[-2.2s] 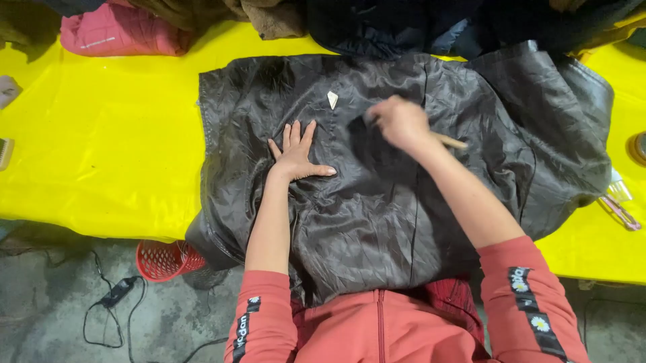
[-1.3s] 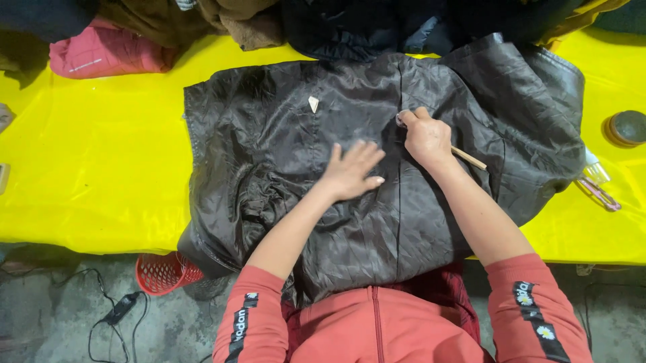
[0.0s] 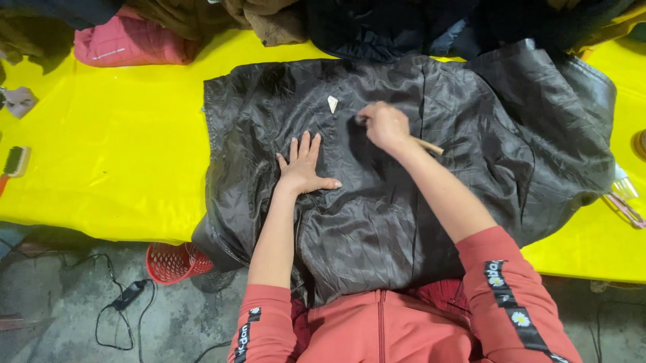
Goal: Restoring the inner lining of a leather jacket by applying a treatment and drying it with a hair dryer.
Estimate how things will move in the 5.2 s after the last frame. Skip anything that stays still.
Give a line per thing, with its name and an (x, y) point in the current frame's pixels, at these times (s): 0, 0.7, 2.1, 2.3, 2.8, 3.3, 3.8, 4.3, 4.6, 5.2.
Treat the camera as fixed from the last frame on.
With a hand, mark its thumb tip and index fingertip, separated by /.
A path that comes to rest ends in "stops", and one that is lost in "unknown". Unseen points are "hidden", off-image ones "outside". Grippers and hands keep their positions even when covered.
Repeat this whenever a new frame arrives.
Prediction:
wooden-handled cloth dauber: (412, 139) (414, 171) outside outside hidden hidden hidden hidden hidden hidden
small clear spray bottle with white cap: (624, 182) (624, 182) (624, 182) (624, 182) outside (394, 99) (391, 117) (411, 113) (397, 120) (409, 114)
right hand: (369, 120)/(360, 116) (363, 181)/(353, 179) outside (641, 148)/outside outside (384, 110)/(380, 80) (385, 126)/(379, 105) (411, 122)/(401, 103) (390, 131)/(381, 111) (401, 122)/(401, 103)

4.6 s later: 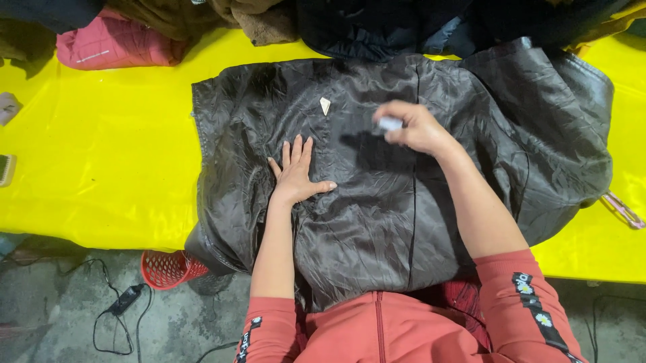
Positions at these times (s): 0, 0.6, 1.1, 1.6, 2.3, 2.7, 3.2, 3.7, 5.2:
small clear spray bottle with white cap: (391, 124) (403, 115) (401, 111) (354, 112) (338, 122) (360, 122) (353, 128) (340, 154) (355, 141)
left hand: (335, 186)/(310, 139) (336, 181)/(318, 142) (337, 180)/(313, 140) (337, 183)/(314, 140) (337, 183)/(313, 140) (336, 181)/(322, 135) (339, 174)/(331, 136) (339, 182)/(316, 132) (341, 182)/(333, 141)
right hand: (384, 135)/(374, 115) (395, 124)/(395, 105) (394, 121)/(391, 99) (348, 123)/(339, 100) (333, 130)/(322, 111) (354, 134)/(349, 112) (352, 136)/(347, 108) (338, 166)/(325, 145) (347, 150)/(338, 136)

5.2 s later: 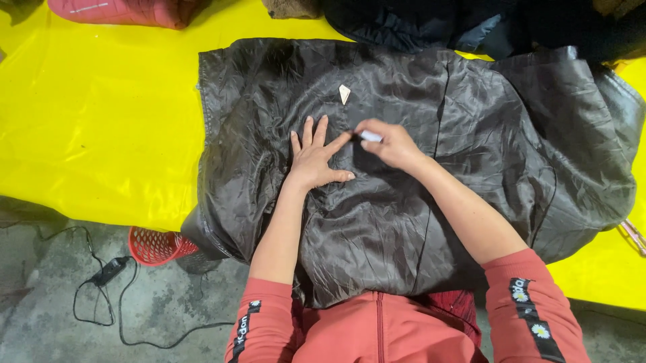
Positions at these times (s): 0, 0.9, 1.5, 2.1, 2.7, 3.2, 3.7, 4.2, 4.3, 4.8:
small clear spray bottle with white cap: (371, 136) (360, 168) (354, 173) (382, 176) (433, 154) (450, 141) (432, 152) (445, 134) stops
left hand: (352, 178)/(348, 133) (346, 179)/(336, 125) (342, 181)/(334, 123) (353, 173)/(335, 125) (348, 179)/(335, 123) (389, 190)/(395, 154) (415, 215)/(404, 160) (428, 226)/(432, 183) (436, 218)/(433, 177) (431, 199)/(427, 171)
right hand: (362, 144)/(355, 128) (367, 170)/(346, 164) (367, 180)/(345, 172) (385, 189)/(365, 172) (432, 168)/(421, 150) (439, 139)/(445, 121) (425, 159)/(414, 140) (435, 140)/(435, 120) (438, 136)/(441, 116) (440, 140)/(442, 114)

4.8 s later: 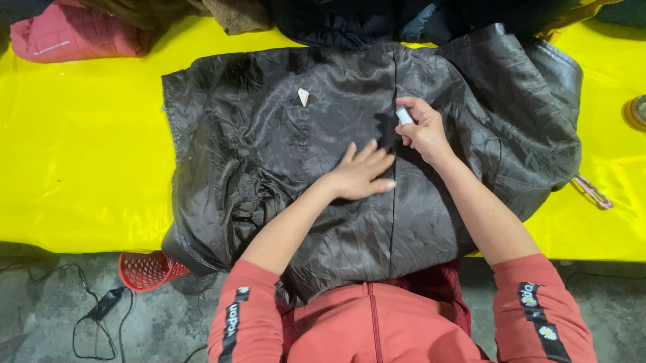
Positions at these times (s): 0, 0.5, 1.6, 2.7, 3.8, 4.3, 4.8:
small clear spray bottle with white cap: (405, 118) (396, 130) (414, 105) (408, 106) (384, 107) (400, 98) (404, 97)
left hand: (395, 184)/(392, 158) (362, 212)/(368, 181) (396, 146)/(381, 117) (372, 162)/(363, 132) (334, 168)/(319, 130) (374, 143)/(363, 110) (387, 152)/(379, 126)
right hand: (399, 127)/(397, 103) (396, 138)/(383, 122) (404, 104)/(411, 91) (399, 108)/(405, 93) (375, 113)/(372, 94) (392, 103)/(396, 85) (395, 100)/(400, 82)

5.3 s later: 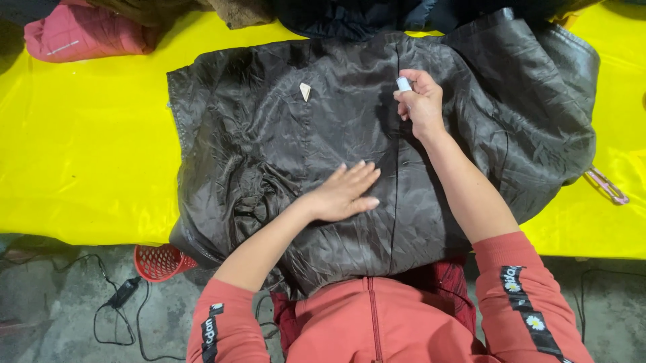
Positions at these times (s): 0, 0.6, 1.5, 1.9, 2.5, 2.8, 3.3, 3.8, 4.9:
small clear spray bottle with white cap: (405, 88) (384, 149) (386, 113) (389, 110) (406, 102) (390, 111) (407, 104) outside outside
leather jacket with dark satin lining: (373, 159) (373, 159) (373, 159) (373, 159) (373, 159) (373, 159) (373, 159) (373, 159) (360, 165)
left hand: (379, 203)/(380, 173) (385, 234)/(389, 185) (377, 190)/(363, 154) (394, 204)/(383, 164) (415, 161)/(404, 131) (360, 159)/(345, 119) (336, 182)/(314, 141) stops
right hand: (396, 92)/(401, 74) (385, 155)/(370, 145) (381, 118)/(383, 102) (383, 113)/(386, 96) (400, 100)/(408, 85) (382, 114)/(386, 92) (399, 112)/(403, 84) outside (455, 143)/(464, 126)

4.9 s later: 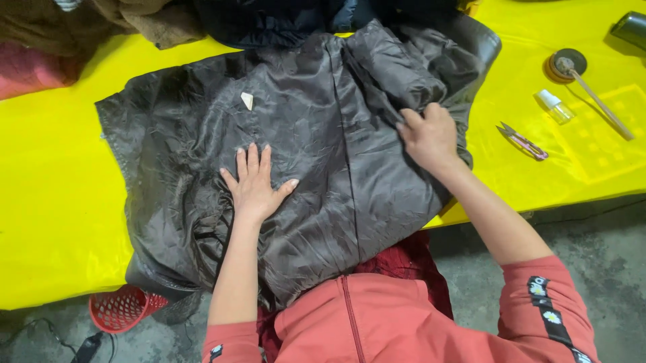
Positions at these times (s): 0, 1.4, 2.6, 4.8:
black hair dryer: (632, 30) hidden hidden (499, 14)
left hand: (295, 181)/(267, 148) (293, 183)/(259, 149) (314, 185)/(299, 149) (349, 198)/(336, 157)
right hand: (399, 128)/(403, 112) (295, 189)/(285, 163) (354, 207)/(353, 187) (519, 58)/(537, 42)

